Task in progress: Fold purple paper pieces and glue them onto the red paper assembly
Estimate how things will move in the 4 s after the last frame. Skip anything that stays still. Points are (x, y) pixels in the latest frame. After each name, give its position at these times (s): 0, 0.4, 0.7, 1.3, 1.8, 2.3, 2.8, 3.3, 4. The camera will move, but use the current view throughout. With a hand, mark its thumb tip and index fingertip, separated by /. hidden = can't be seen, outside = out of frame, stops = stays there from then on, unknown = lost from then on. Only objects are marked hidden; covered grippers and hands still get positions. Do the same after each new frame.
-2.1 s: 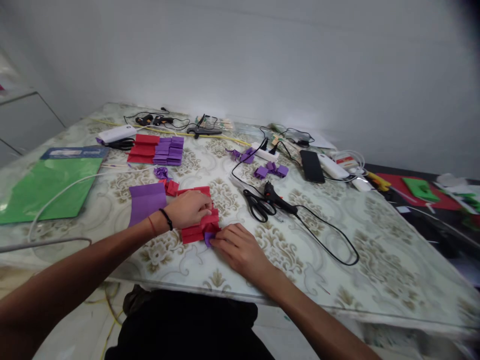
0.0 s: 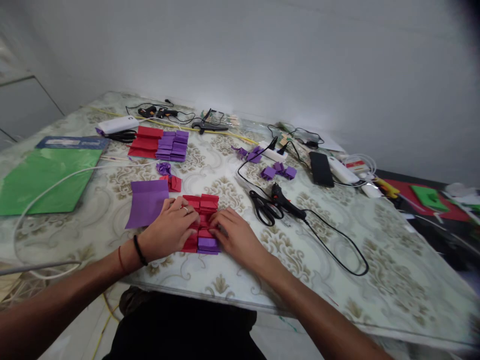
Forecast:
left hand: (192, 228)/(196, 228) (190, 225)/(195, 230) (194, 228)/(192, 231) (195, 226)/(191, 229) (192, 254)/(196, 231) (190, 239)/(194, 241) (186, 238)/(189, 242) (184, 234)/(187, 239) (176, 250)/(198, 241)
right hand: (211, 229)/(211, 232) (211, 230)/(210, 232) (209, 232)/(210, 234) (210, 231)/(212, 233) (210, 238)/(209, 228) (213, 243)/(211, 246) (212, 244)/(211, 244) (222, 241)/(218, 243) (218, 252)/(213, 254)

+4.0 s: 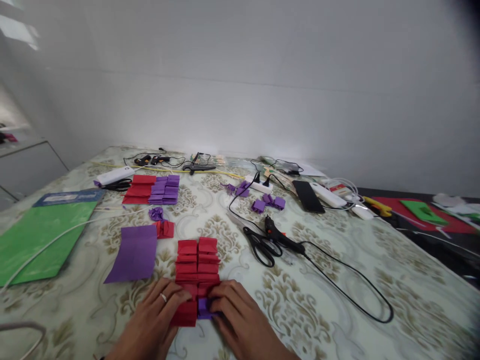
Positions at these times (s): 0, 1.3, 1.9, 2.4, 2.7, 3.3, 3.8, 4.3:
red and purple folded paper assembly: (197, 278) (196, 272) (195, 278) (194, 279) (193, 277) (195, 283) (196, 284) (200, 287)
left hand: (168, 314)/(191, 300) (173, 312)/(191, 306) (176, 314)/(190, 305) (174, 317)/(188, 309) (175, 316)/(190, 308) (178, 317)/(190, 309) (201, 318)/(190, 293) (194, 306)/(193, 283)
right hand: (215, 313)/(209, 316) (197, 293)/(190, 281) (194, 289)/(186, 270) (193, 283)/(187, 268) (189, 288)/(183, 271) (197, 277)/(188, 273) (193, 278)/(187, 269) (196, 272)/(185, 257)

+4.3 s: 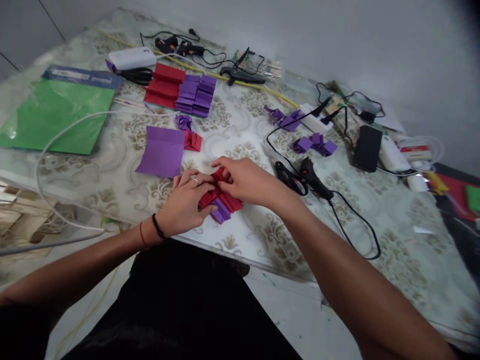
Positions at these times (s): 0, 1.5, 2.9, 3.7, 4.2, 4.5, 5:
red and purple folded paper assembly: (221, 195) (242, 183) (239, 181) (239, 179) (241, 187) (240, 185) (238, 193)
left hand: (214, 206)/(214, 191) (223, 176)/(221, 188) (230, 180)/(234, 186) (233, 174)/(232, 179) (225, 185)/(230, 191) (223, 185)/(226, 189) (227, 191)/(228, 196)
right hand: (221, 182)/(210, 168) (237, 198)/(235, 195) (250, 192)/(245, 189) (239, 199)/(234, 202) (242, 198)/(235, 202) (245, 200)/(237, 203) (243, 202)/(231, 205)

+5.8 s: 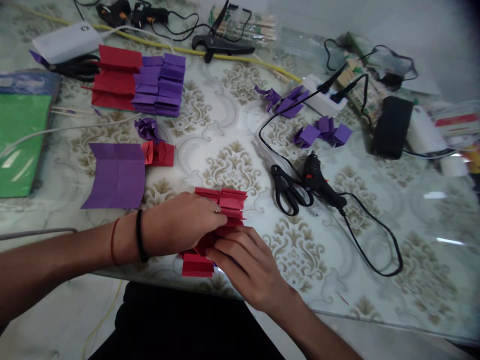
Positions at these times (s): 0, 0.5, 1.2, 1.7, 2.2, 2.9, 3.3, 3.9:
red and purple folded paper assembly: (217, 230) (218, 225) (214, 224) (214, 228) (226, 215) (223, 207) (219, 218) (223, 213)
left hand: (208, 226)/(211, 231) (208, 220)/(206, 230) (208, 211)/(209, 219) (212, 214)/(215, 221) (214, 215)/(216, 225) (214, 213)/(218, 221) (207, 218)/(212, 221) (211, 215)/(213, 217)
right hand: (218, 258)/(206, 255) (221, 255)/(211, 255) (222, 250)/(216, 254) (221, 251)/(213, 254) (249, 235)/(239, 234) (228, 219)/(222, 225) (227, 215)/(219, 225) (228, 210)/(222, 220)

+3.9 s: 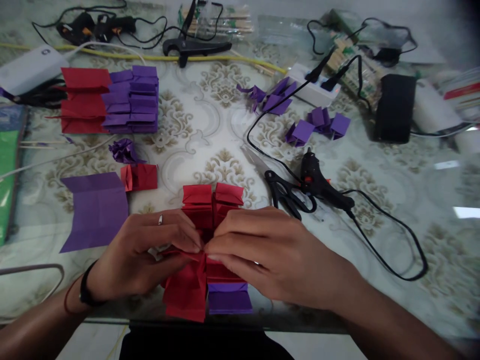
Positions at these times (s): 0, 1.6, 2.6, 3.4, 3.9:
red and purple folded paper assembly: (209, 250) (199, 247) (193, 241) (198, 242) (199, 243)
left hand: (196, 253)/(196, 259) (193, 241)/(206, 241) (162, 228)/(164, 235) (168, 250)/(172, 232) (175, 252)/(182, 252)
right hand: (212, 250)/(209, 257) (305, 244)/(303, 238) (188, 267)/(189, 244) (199, 248)/(199, 253) (200, 248)/(207, 257)

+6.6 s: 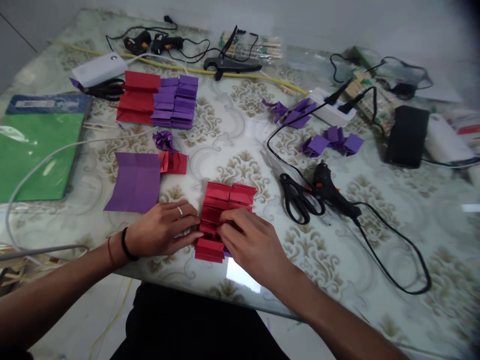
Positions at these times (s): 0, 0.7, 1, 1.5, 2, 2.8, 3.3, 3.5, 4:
left hand: (200, 231)/(201, 228) (204, 224)/(208, 226) (207, 223)/(209, 222) (205, 221)/(204, 224) (208, 202)/(206, 212) (208, 225)/(210, 224) unknown
right hand: (222, 227)/(220, 236) (222, 228)/(218, 228) (221, 228)/(216, 227) (220, 232)/(218, 233) (225, 245)/(220, 251) (221, 222)/(223, 234) (214, 244)/(214, 239) (216, 238)/(211, 240) (218, 253)/(212, 255)

